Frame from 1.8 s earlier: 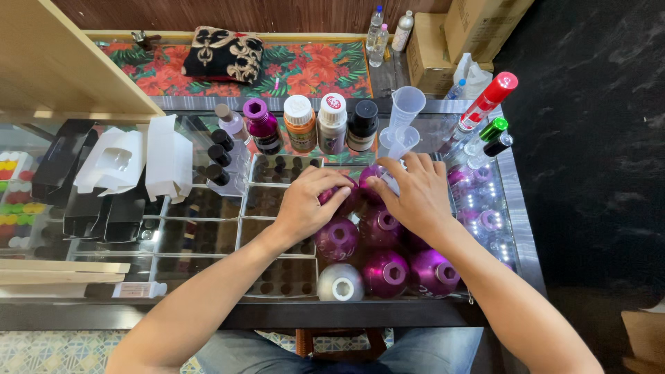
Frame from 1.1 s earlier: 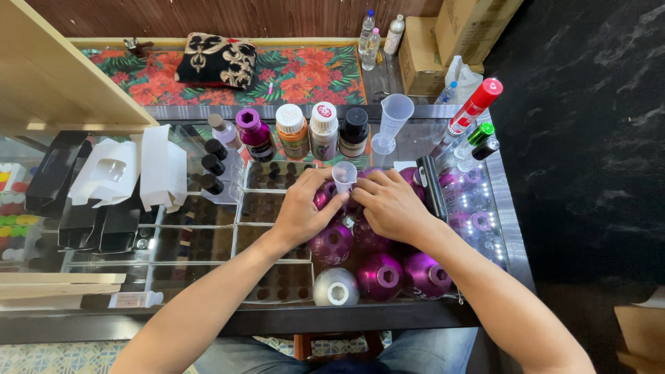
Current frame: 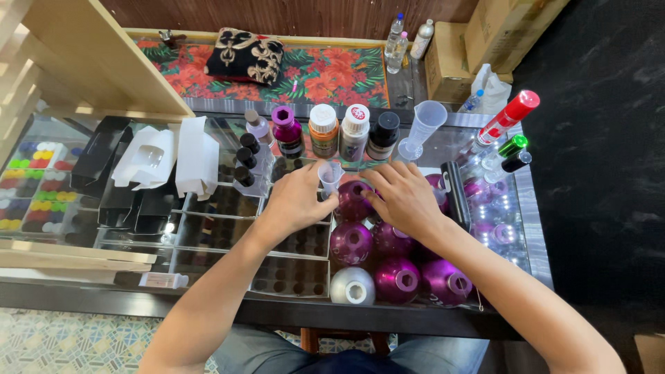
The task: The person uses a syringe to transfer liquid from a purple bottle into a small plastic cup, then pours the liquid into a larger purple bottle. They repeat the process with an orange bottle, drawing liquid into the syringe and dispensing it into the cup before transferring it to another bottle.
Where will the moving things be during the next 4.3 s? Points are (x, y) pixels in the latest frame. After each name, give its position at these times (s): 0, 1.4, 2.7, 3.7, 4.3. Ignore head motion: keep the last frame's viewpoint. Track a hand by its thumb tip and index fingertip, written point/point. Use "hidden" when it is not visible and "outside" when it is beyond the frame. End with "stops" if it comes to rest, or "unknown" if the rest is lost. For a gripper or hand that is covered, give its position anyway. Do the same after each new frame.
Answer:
small clear plastic measuring cup: (329, 179) (350, 169) (351, 170) (334, 165) (294, 162)
purple bottle cap: (283, 114) (283, 114) (283, 114) (283, 114) (294, 131)
left hand: (335, 197)/(326, 179) (357, 182)/(353, 172) (360, 183)/(353, 174) (351, 171)/(349, 169) (314, 169)/(317, 161)
right hand: (366, 194)/(363, 175) (432, 140)/(471, 92) (361, 133)/(356, 105) (353, 129)/(345, 115) (301, 145)/(297, 133)

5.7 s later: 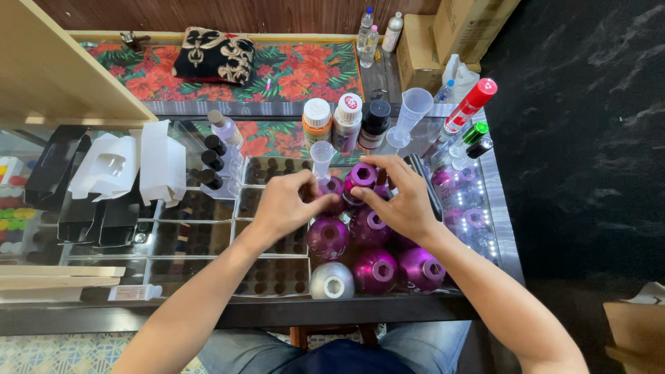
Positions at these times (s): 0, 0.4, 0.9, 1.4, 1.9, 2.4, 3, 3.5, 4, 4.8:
purple metal bottle with black label: (357, 189) (358, 194) (356, 196) (356, 197) (353, 199) (354, 197) (353, 197) (353, 196) (354, 197) (353, 204)
purple bottle cap: (364, 173) (364, 181) (365, 184) (365, 185) (363, 187) (364, 185) (364, 185) (364, 186) (365, 187) (361, 170)
left hand: (338, 200)/(315, 197) (373, 208)/(361, 181) (368, 217)/(363, 180) (371, 216)/(365, 182) (365, 218)/(362, 181) (366, 219)/(364, 180) (366, 218)/(364, 180) (366, 218)/(363, 183) (368, 219)/(364, 182) (361, 225)/(357, 188)
right hand: (352, 186)/(361, 157) (351, 195)/(367, 165) (353, 194)/(366, 170) (361, 193)/(352, 172) (361, 199)/(360, 154) (362, 196)/(359, 168) (360, 195)/(361, 165) (360, 197)/(356, 169) (364, 195)/(357, 169) (365, 180)/(372, 156)

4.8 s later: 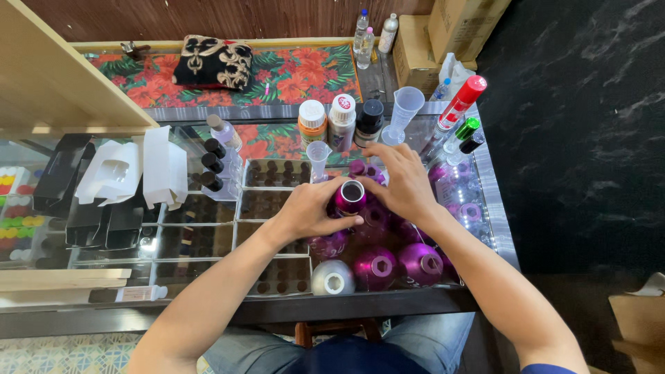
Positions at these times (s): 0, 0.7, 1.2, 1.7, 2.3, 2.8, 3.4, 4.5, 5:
clear syringe with long needle: hidden (387, 182) (413, 157) (426, 143) (416, 153) (414, 162) (414, 165) (418, 166) (415, 152)
right hand: (361, 178)/(366, 154) (381, 188)/(387, 174) (428, 142)/(414, 133) (453, 132)/(438, 121) (446, 137)/(427, 128) (442, 146)/(413, 145) (441, 146)/(409, 156) (461, 145)/(415, 165) (418, 144)/(412, 128)

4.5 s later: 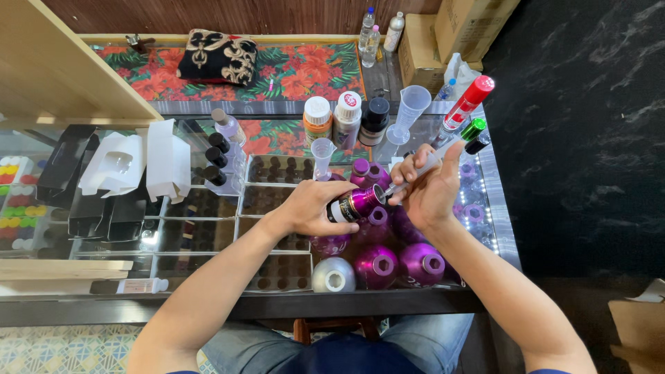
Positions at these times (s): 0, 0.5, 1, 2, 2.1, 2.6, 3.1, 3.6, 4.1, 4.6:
small clear plastic measuring cup: (323, 156) (323, 156) (323, 156) (323, 156) (323, 156) (315, 165) (322, 178) stops
clear syringe with long needle: (423, 166) (421, 152) (441, 141) (433, 143) (431, 143) (424, 140) stops
left hand: (358, 228)/(359, 194) (356, 228)/(359, 192) (358, 229)/(358, 190) (321, 174)/(314, 171) (319, 165)/(299, 155) (309, 156)/(320, 153) (316, 158)/(336, 172) stops
right hand: (467, 146)/(421, 166) (424, 145)/(418, 128) (469, 129)/(458, 113) (461, 133)/(443, 122) (460, 134)/(443, 124) (450, 135)/(451, 121) (443, 134)/(473, 117) (442, 135)/(469, 117) stops

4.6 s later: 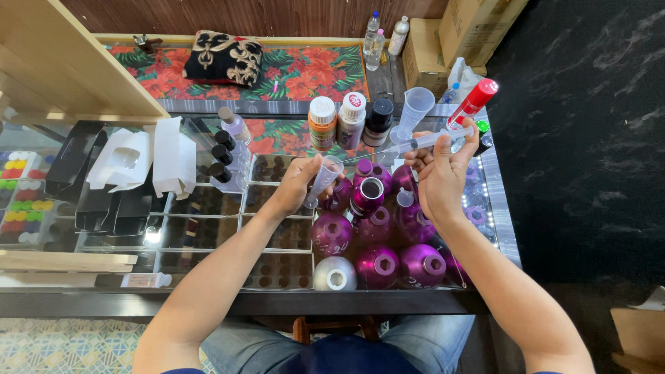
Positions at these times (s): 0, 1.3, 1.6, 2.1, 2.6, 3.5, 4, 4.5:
right hand: (450, 137)/(470, 120) (451, 138)/(466, 121) (451, 138)/(465, 121) (452, 138)/(464, 122) (452, 138)/(462, 124) (452, 137)/(460, 124) stops

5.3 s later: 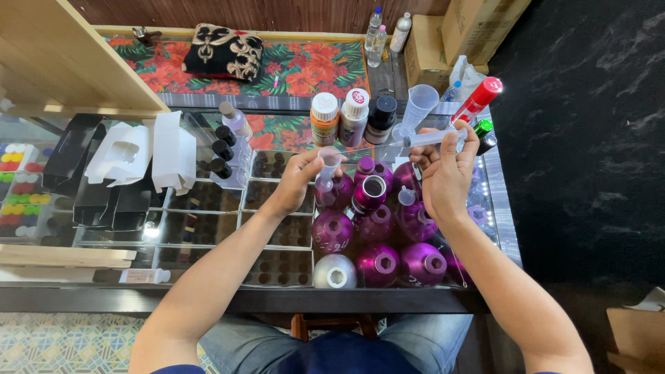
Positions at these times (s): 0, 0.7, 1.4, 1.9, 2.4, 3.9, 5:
small clear plastic measuring cup: (328, 168) (320, 149) (313, 143) stops
purple metal bottle with black label: (369, 195) (369, 195) (369, 195) (363, 196) (348, 192) (359, 199) (359, 197)
clear syringe with long needle: (430, 138) (429, 138) (431, 139) (436, 141) (439, 140) (424, 164) (428, 163)
left hand: (325, 158)/(343, 165) (322, 155)/(311, 142) (337, 178)/(314, 190) (370, 214)/(364, 175) (351, 214)/(348, 180) (359, 221)/(356, 186) (358, 219)/(356, 184)
right hand: (456, 135)/(459, 122) (458, 134)/(460, 123) (460, 134)/(459, 123) (463, 135)/(458, 120) (470, 134)/(477, 113) (459, 145)/(424, 148) (485, 149)/(431, 160)

